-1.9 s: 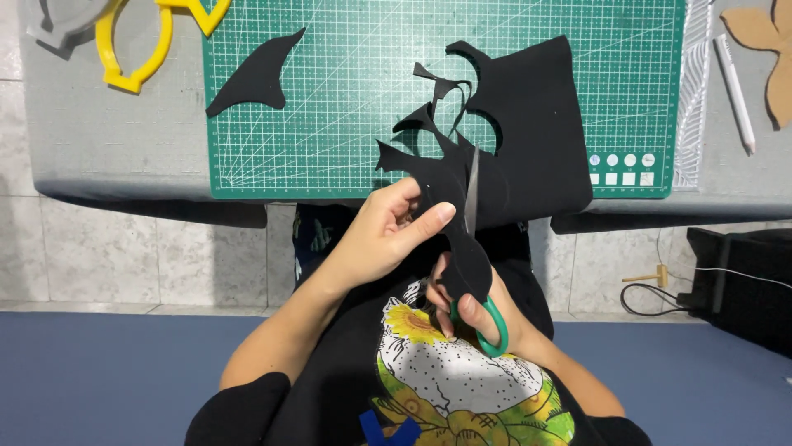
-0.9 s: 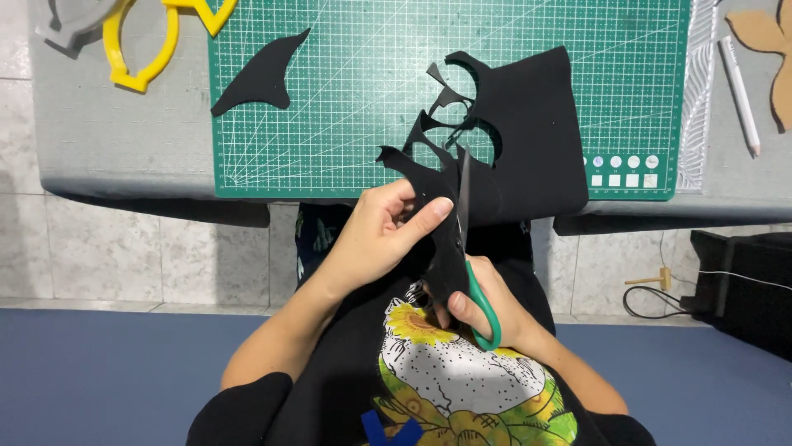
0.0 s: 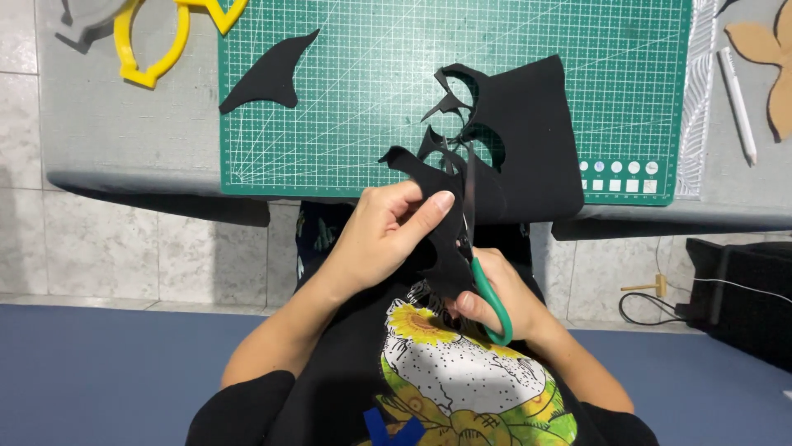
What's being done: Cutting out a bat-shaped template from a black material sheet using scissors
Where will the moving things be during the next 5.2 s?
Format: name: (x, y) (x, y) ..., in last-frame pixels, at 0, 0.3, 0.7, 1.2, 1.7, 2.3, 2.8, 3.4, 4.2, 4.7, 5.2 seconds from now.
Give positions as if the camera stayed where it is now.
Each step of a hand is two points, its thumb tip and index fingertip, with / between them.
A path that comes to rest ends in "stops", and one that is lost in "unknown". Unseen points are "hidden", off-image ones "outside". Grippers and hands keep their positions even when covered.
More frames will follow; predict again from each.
green-handled scissors: (469, 250) (470, 251) (474, 252) (476, 248) (482, 252) (488, 257) (488, 253) (489, 249) (485, 242) (544, 31) outside
large black material sheet: (520, 146) (515, 149) (512, 150) (510, 153) (509, 154) (513, 157) (512, 157) (513, 154) (518, 154) (518, 133) (524, 112)
left hand: (437, 200)/(422, 231) (440, 200)/(417, 235) (440, 201)/(412, 236) (451, 206)/(412, 237) (451, 212)/(413, 241) (454, 221)/(409, 243) (456, 223)/(408, 244) (456, 216)/(417, 239) (456, 203)/(442, 225) outside outside
right hand: (452, 302)/(450, 304) (454, 301)/(457, 305) (458, 303)/(467, 305) (472, 316)/(467, 297) (477, 313)/(482, 297) (479, 321)/(492, 301) (479, 319)/(495, 298) (475, 313)/(493, 296) (451, 300)/(459, 288) outside/(512, 41) outside/(554, 32)

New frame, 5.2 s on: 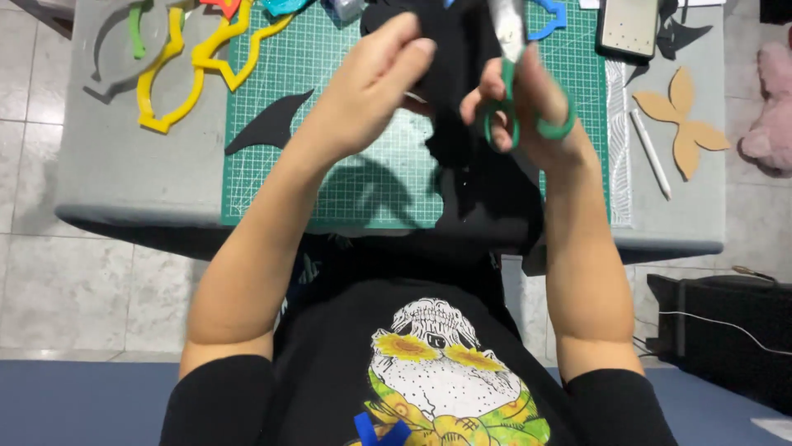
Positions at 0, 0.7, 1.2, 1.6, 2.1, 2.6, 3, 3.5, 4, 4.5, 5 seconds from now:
green-handled scissors: (514, 68) (517, 118) (581, 152) (566, 187) (565, 180) (513, 254) (478, 249) (482, 243) (485, 245) (497, 244) (501, 239)
large black material sheet: (476, 149) (434, 104) (435, 127) (433, 115) stops
black bow-shaped cutout: hidden (447, 185) (503, 192) (481, 217) (436, 211) (428, 189) (430, 191) (438, 201) (472, 182) (484, 164) (492, 165)
left hand: (431, 44)/(404, 68) (454, 157)/(453, 172) (414, 153)/(400, 112) (509, 284)/(506, 241) (473, 222)/(472, 221) (481, 193)/(472, 196) (478, 187)/(470, 214) (490, 208)/(473, 247) (473, 209)/(464, 222) (488, 193)/(447, 209) (497, 199)/(450, 211)
right hand: (533, 45)/(500, 97) (477, 166)/(485, 157) (535, 182)/(541, 183) (521, 224)/(515, 224) (516, 203)/(509, 195) (483, 326)/(466, 279) (447, 317)/(446, 286) (447, 297)/(454, 285) (447, 299)/(455, 291) (478, 301)/(481, 288) (484, 306)/(481, 282)

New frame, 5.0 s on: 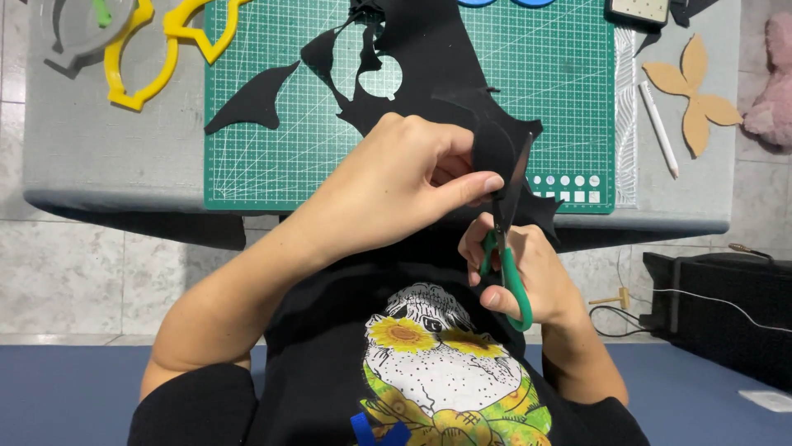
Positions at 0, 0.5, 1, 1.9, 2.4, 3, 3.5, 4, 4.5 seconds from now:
black bow-shaped cutout: (495, 146) (493, 146) (490, 151) (488, 145) (480, 117) (487, 117) (491, 125) (494, 128) (499, 146)
left hand: (500, 183)/(449, 197) (499, 184)/(446, 198) (500, 189)/(482, 205) (495, 183)/(465, 171) (502, 187)/(496, 105) (501, 186)/(455, 119) (495, 192)/(472, 93) (494, 185)/(477, 86) (495, 201)/(489, 92)
right hand: (485, 298)/(481, 270) (476, 287)/(485, 271) (478, 294)/(470, 273) (474, 287)/(475, 279) (485, 289)/(476, 269) (485, 290)/(481, 278) stops

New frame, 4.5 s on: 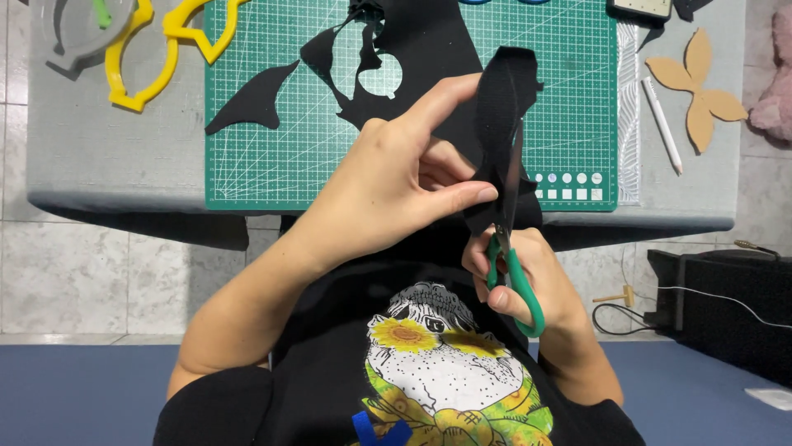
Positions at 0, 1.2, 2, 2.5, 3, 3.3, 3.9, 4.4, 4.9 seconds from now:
black bow-shaped cutout: (497, 142) (515, 156) (513, 159) (495, 172) (494, 171) (495, 175) (499, 175) (502, 175) (503, 185)
left hand: (494, 198)/(488, 88) (495, 203)/(512, 95) (496, 208)/(505, 121) (492, 194)/(487, 165) (492, 188)/(485, 190) (493, 195)/(480, 198) (494, 177)/(479, 193) (498, 173)/(478, 196) (497, 183)/(470, 204)
right hand: (491, 297)/(487, 278) (502, 300)/(501, 283) (490, 298)/(504, 283) (474, 287)/(479, 283) (467, 283)/(474, 273) (471, 286)/(473, 268) (467, 279)/(480, 275) (487, 303)/(475, 275) (475, 287)/(474, 271)

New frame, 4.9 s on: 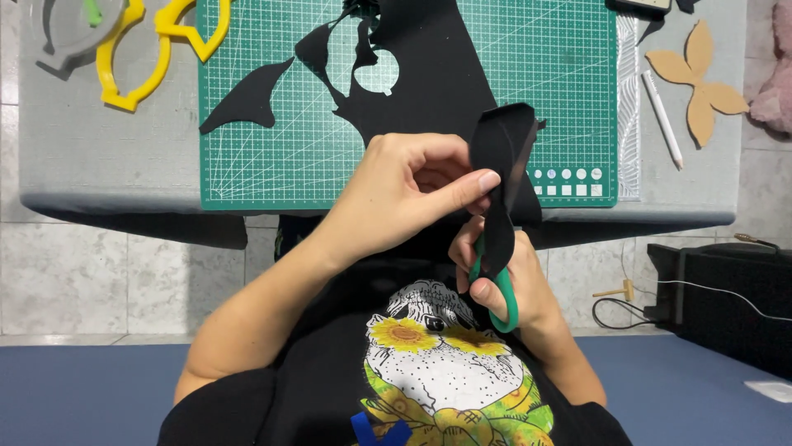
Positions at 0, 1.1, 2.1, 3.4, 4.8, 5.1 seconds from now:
black bow-shaped cutout: (501, 183) (498, 191) (490, 195) (476, 206) stops
left hand: (495, 181)/(468, 203) (493, 185)/(470, 208) (494, 177)/(488, 179) (488, 177)/(483, 182) (486, 183)/(481, 194) (487, 188)/(480, 199)
right hand: (474, 287)/(473, 270) (476, 292)/(468, 275) (474, 285)/(475, 280) (477, 285)/(457, 283) (489, 292)/(485, 277) (492, 297)/(496, 282)

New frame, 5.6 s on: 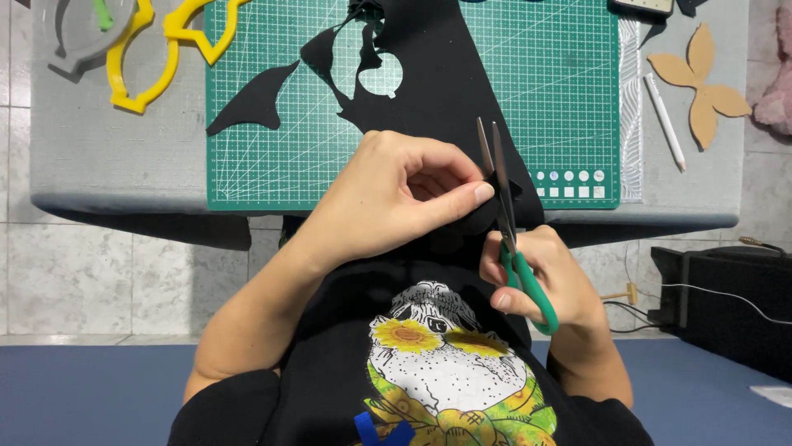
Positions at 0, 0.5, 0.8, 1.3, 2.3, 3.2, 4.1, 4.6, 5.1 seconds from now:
green-handled scissors: (509, 233) (495, 211) (488, 184) (548, 152) outside (759, 78) (670, 213) (650, 210) (636, 218)
black bow-shaped cutout: (478, 216) (479, 196) (474, 172) (407, 113) (246, 86) (251, 83) (251, 67) outside hidden
left hand: (491, 189)/(483, 203) (486, 170)/(484, 180) (489, 141)/(482, 149) (404, 79)/(401, 89) (200, 153)/(202, 143) (254, 93)/(236, 88) (249, 78)/(232, 72) (218, 23)/(211, 20) (430, 7)/outside
right hand: (489, 300)/(504, 285) (470, 271)/(476, 269) (452, 229)/(463, 235) (495, 182)/(512, 188) outside (741, 32)/(754, 37) (606, 216)/(612, 214) (586, 217)/(592, 216) (574, 222)/(583, 222)

